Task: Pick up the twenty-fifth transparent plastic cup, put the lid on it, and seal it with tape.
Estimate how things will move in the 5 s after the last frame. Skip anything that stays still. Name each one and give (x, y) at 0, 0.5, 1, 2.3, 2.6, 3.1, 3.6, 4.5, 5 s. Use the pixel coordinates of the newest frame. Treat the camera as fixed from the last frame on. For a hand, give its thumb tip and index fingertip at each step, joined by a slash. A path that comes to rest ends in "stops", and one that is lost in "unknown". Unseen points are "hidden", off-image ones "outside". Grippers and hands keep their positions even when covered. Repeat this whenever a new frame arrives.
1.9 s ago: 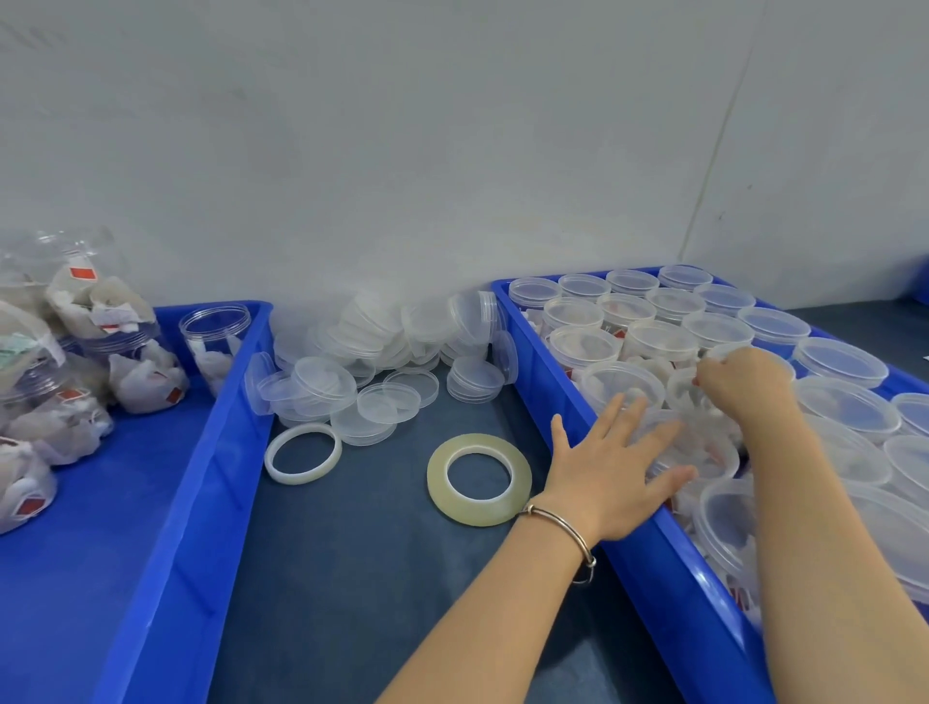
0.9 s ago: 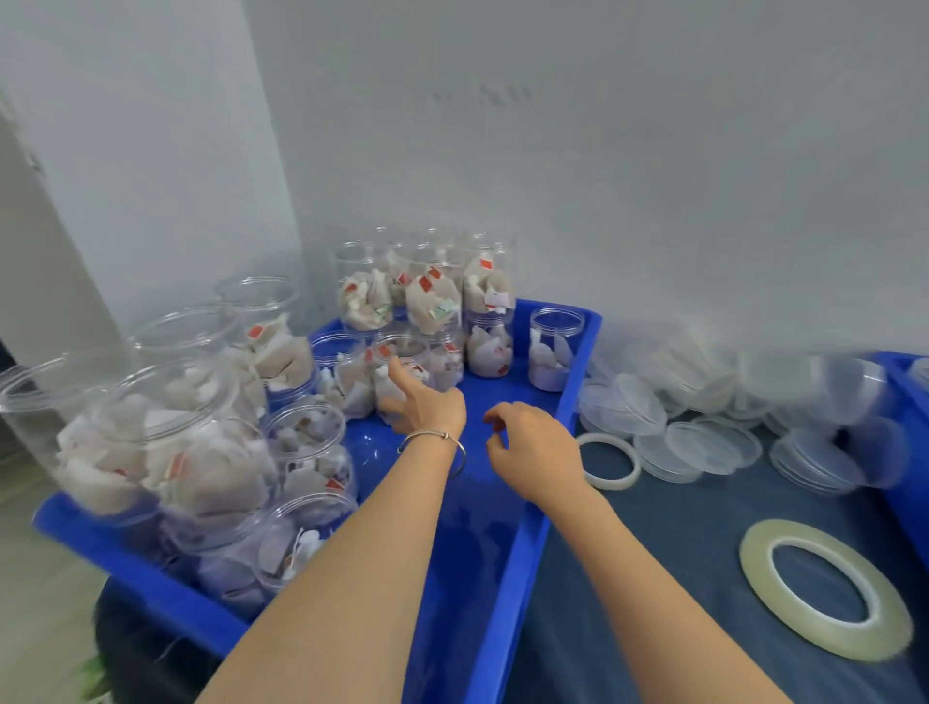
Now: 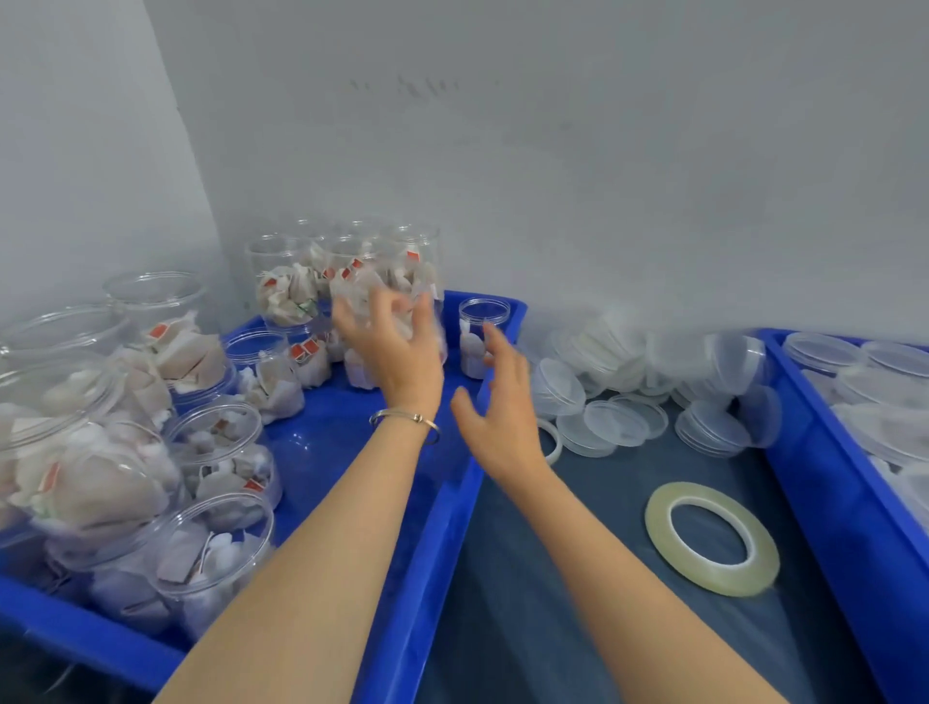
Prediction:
clear plastic cup of tea bags: (392, 328) (579, 464) (604, 515) (606, 544) (613, 549) (604, 546) (621, 541) (657, 542) (657, 542)
round translucent plastic lid: (615, 422) (611, 418) (667, 421) (611, 486) (620, 494) (611, 486) (626, 486) (680, 490) (680, 490)
yellowish roll of clear tape: (711, 536) (711, 536) (711, 536) (711, 536) (711, 536) (711, 536) (711, 536) (763, 484) (721, 455)
left hand: (437, 292)/(421, 306) (615, 480)/(598, 493) (667, 554)/(586, 467) (648, 565)/(620, 483) (660, 542)/(620, 468) (627, 527)/(639, 484) (658, 519)/(618, 454) (615, 431)/(600, 392) (690, 424)/(682, 383)
right hand: (470, 386)/(493, 322) (604, 468)/(625, 403) (681, 416)/(678, 405) (576, 508)/(559, 481) (582, 519)/(560, 494) (559, 504)/(586, 464) (567, 498)/(576, 437) (742, 470)/(756, 511) (686, 466)/(733, 478)

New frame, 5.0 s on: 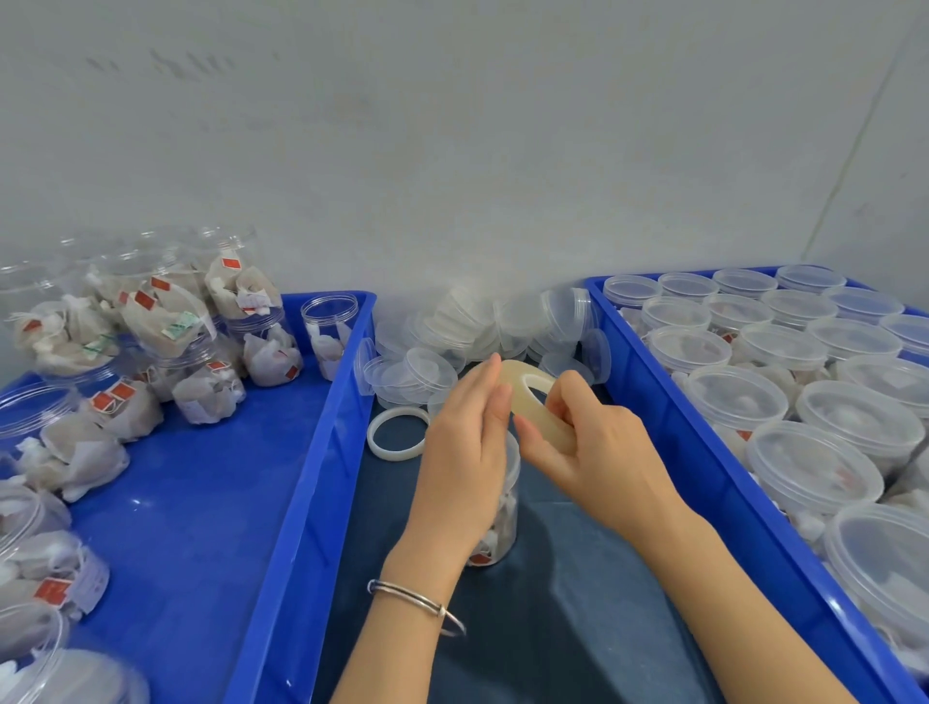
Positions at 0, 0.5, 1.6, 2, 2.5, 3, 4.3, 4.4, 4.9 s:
left hand: (507, 385)/(501, 347) (493, 399)/(497, 378) (474, 397)/(481, 401) (468, 393)/(482, 404) (476, 400)/(481, 392) (473, 400)/(477, 398) (474, 395)/(484, 402) (475, 396)/(487, 404) (497, 409)/(466, 385)
right hand: (510, 425)/(554, 424) (503, 431)/(545, 424) (501, 435)/(541, 430) (498, 438)/(540, 436) (497, 430)/(538, 429) (494, 434)/(533, 430) (497, 435)/(539, 431) (500, 436)/(541, 432) (514, 428)/(554, 430)

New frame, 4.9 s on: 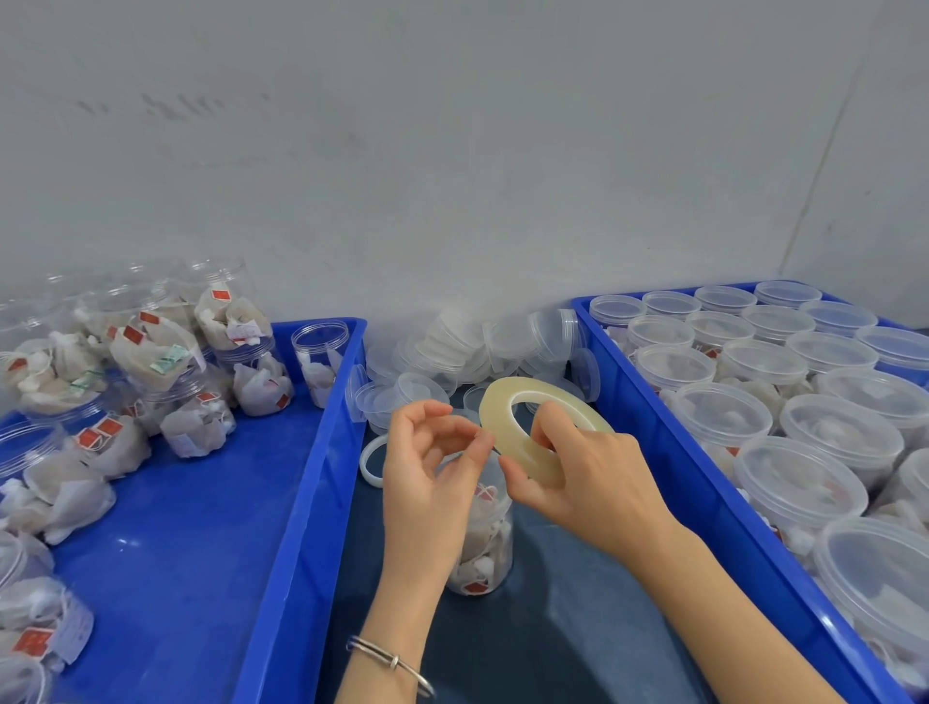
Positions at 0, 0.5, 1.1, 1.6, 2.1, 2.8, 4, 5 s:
clear plastic cup of tea bags: (480, 537) (480, 537) (480, 537) (480, 537) (480, 537) (459, 520) (436, 528) (422, 527)
round translucent plastic lid: (480, 486) (480, 486) (480, 486) (480, 486) (480, 486) (459, 476) (437, 482) (421, 480)
yellowish roll of clear tape: (546, 430) (541, 432) (605, 460) (593, 480) (581, 477) (566, 475) (503, 429) (549, 420)
left hand: (488, 436)/(457, 413) (478, 436)/(479, 434) (403, 517)/(407, 524) (418, 535)/(422, 544) (427, 517)/(426, 525) (507, 561)/(443, 468) (471, 553)/(420, 450) (469, 532)/(420, 461)
right hand: (505, 455)/(545, 455) (491, 467)/(535, 458) (550, 494)/(519, 437) (535, 514)/(512, 468) (527, 503)/(507, 468) (514, 502)/(497, 478) (500, 446)/(515, 461) (542, 445)/(560, 448)

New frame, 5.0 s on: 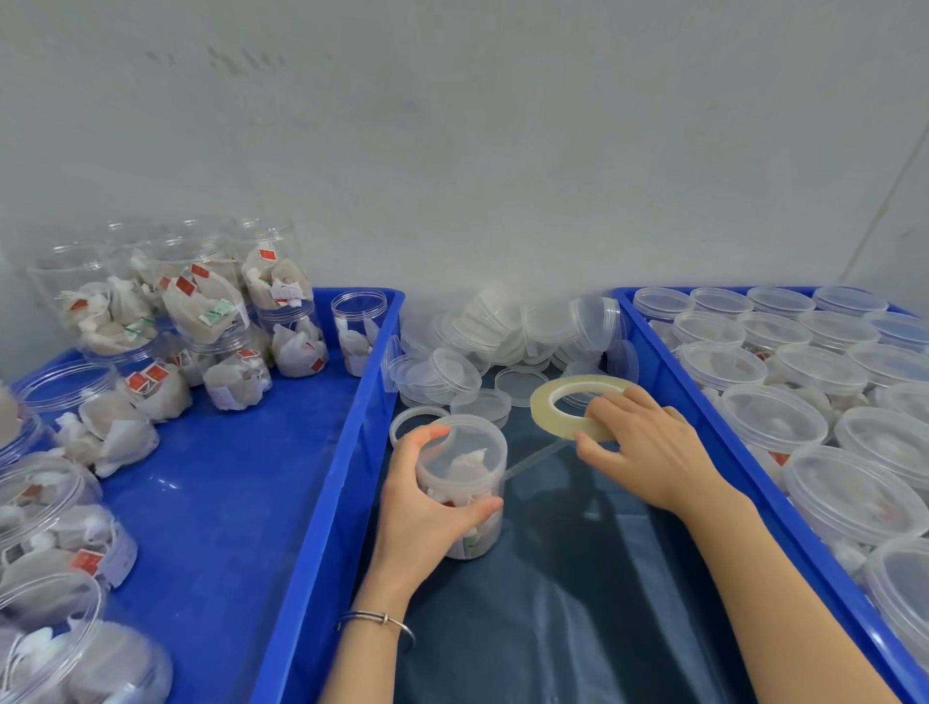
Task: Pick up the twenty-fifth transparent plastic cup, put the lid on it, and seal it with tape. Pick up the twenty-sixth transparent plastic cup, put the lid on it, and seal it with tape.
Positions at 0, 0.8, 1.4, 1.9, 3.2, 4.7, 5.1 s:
clear plastic cup of tea bags: (464, 495) (491, 496) (502, 492) (509, 487) (589, 346) (778, 308) (744, 330)
round translucent plastic lid: (462, 451) (491, 449) (507, 434) (510, 431) (580, 315) (790, 269) hidden
yellowish roll of clear tape: (588, 406) (544, 416) (570, 408) (582, 415) (562, 471) stops
left hand: (499, 509)/(456, 434) (514, 508)/(478, 398) (550, 441)/(523, 404) (546, 427)/(512, 396) (616, 342)/(574, 301) (610, 404)/(585, 363) (328, 351)/(308, 334)
right hand: (580, 431)/(598, 436) (539, 434)/(546, 443) (552, 426)/(554, 425) (556, 431)/(564, 434) (556, 378)/(600, 292) (726, 310)/(807, 316) (520, 274)/(553, 223)

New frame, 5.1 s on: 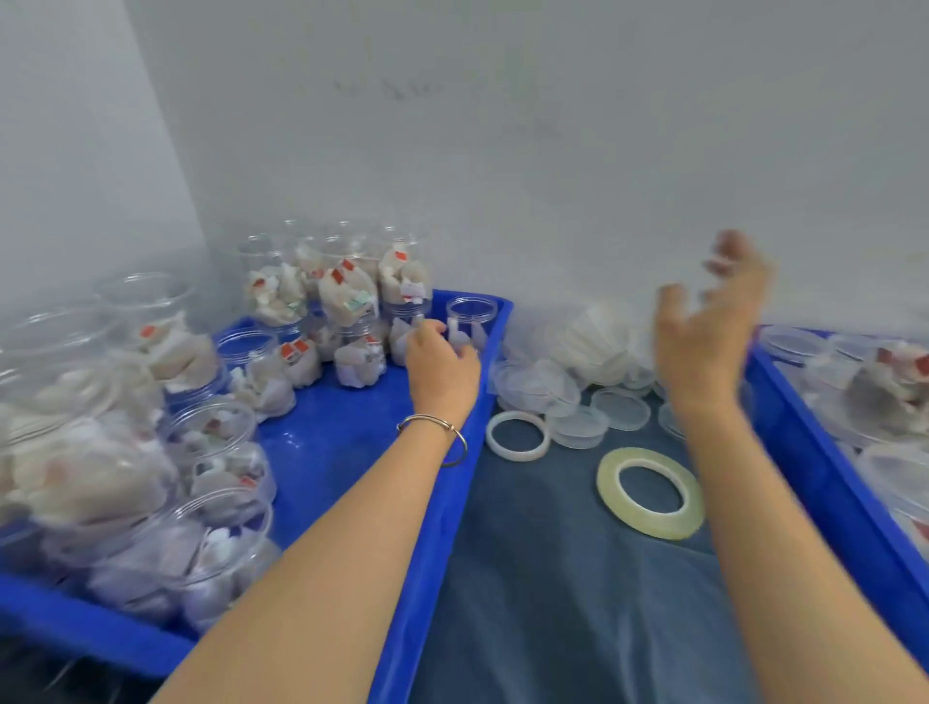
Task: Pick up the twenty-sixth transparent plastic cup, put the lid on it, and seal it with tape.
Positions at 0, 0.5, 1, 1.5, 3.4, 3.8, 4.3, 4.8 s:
clear plastic cup of tea bags: (165, 335) (165, 335) (145, 303) (314, 288) (605, 509) (614, 507) (621, 511) (661, 504)
round translucent plastic lid: (576, 421) (576, 421) (576, 421) (576, 421) (600, 457) (605, 459) (630, 459) (643, 457)
yellowish roll of clear tape: (652, 491) (652, 491) (652, 491) (652, 491) (652, 491) (652, 491) (652, 491) (697, 479)
left hand: (452, 346)/(437, 329) (314, 346)/(282, 326) (168, 316)/(168, 303) (342, 263)/(352, 252) (619, 527)/(586, 443) (619, 491)/(637, 463) (625, 515)/(610, 470) (567, 431)/(557, 405)
right hand: (649, 296)/(690, 250) (335, 431)/(339, 384) (335, 425)/(341, 384) (351, 383)/(420, 314) (561, 475)/(582, 437) (566, 481)/(584, 460) (568, 469)/(557, 429) (695, 470)/(708, 501)

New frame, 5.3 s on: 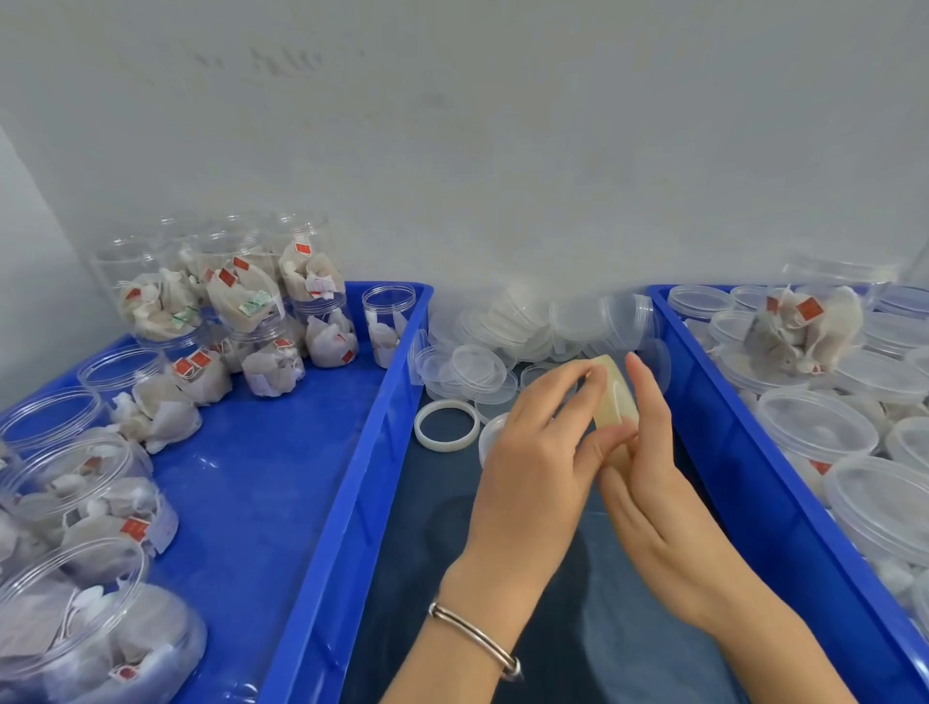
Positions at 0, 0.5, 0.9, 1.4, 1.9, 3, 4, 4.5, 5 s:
clear plastic cup of tea bags: (508, 482) (508, 482) (508, 482) (508, 482) (508, 482) (508, 482) (531, 473) (502, 480) (513, 509)
round translucent plastic lid: (501, 440) (501, 440) (501, 440) (501, 440) (501, 440) (501, 440) (528, 433) (499, 435) (514, 465)
yellowish roll of clear tape: (614, 406) (588, 419) (601, 413) (623, 433) (672, 460) (643, 461) (640, 464) (664, 446) (605, 406)
left hand: (622, 412)/(601, 361) (575, 417)/(574, 419) (620, 452)/(604, 429) (598, 383)/(597, 391) (479, 485)/(479, 496) (478, 482)/(481, 477) (576, 475)/(515, 411) (532, 490)/(492, 418) (537, 543)/(499, 446)
right hand: (601, 467)/(623, 361) (576, 475)/(577, 373) (591, 466)/(612, 358) (620, 454)/(641, 347) (611, 488)/(584, 425) (582, 489)/(568, 460) (586, 494)/(559, 431) (646, 477)/(663, 490) (582, 427)/(600, 432)

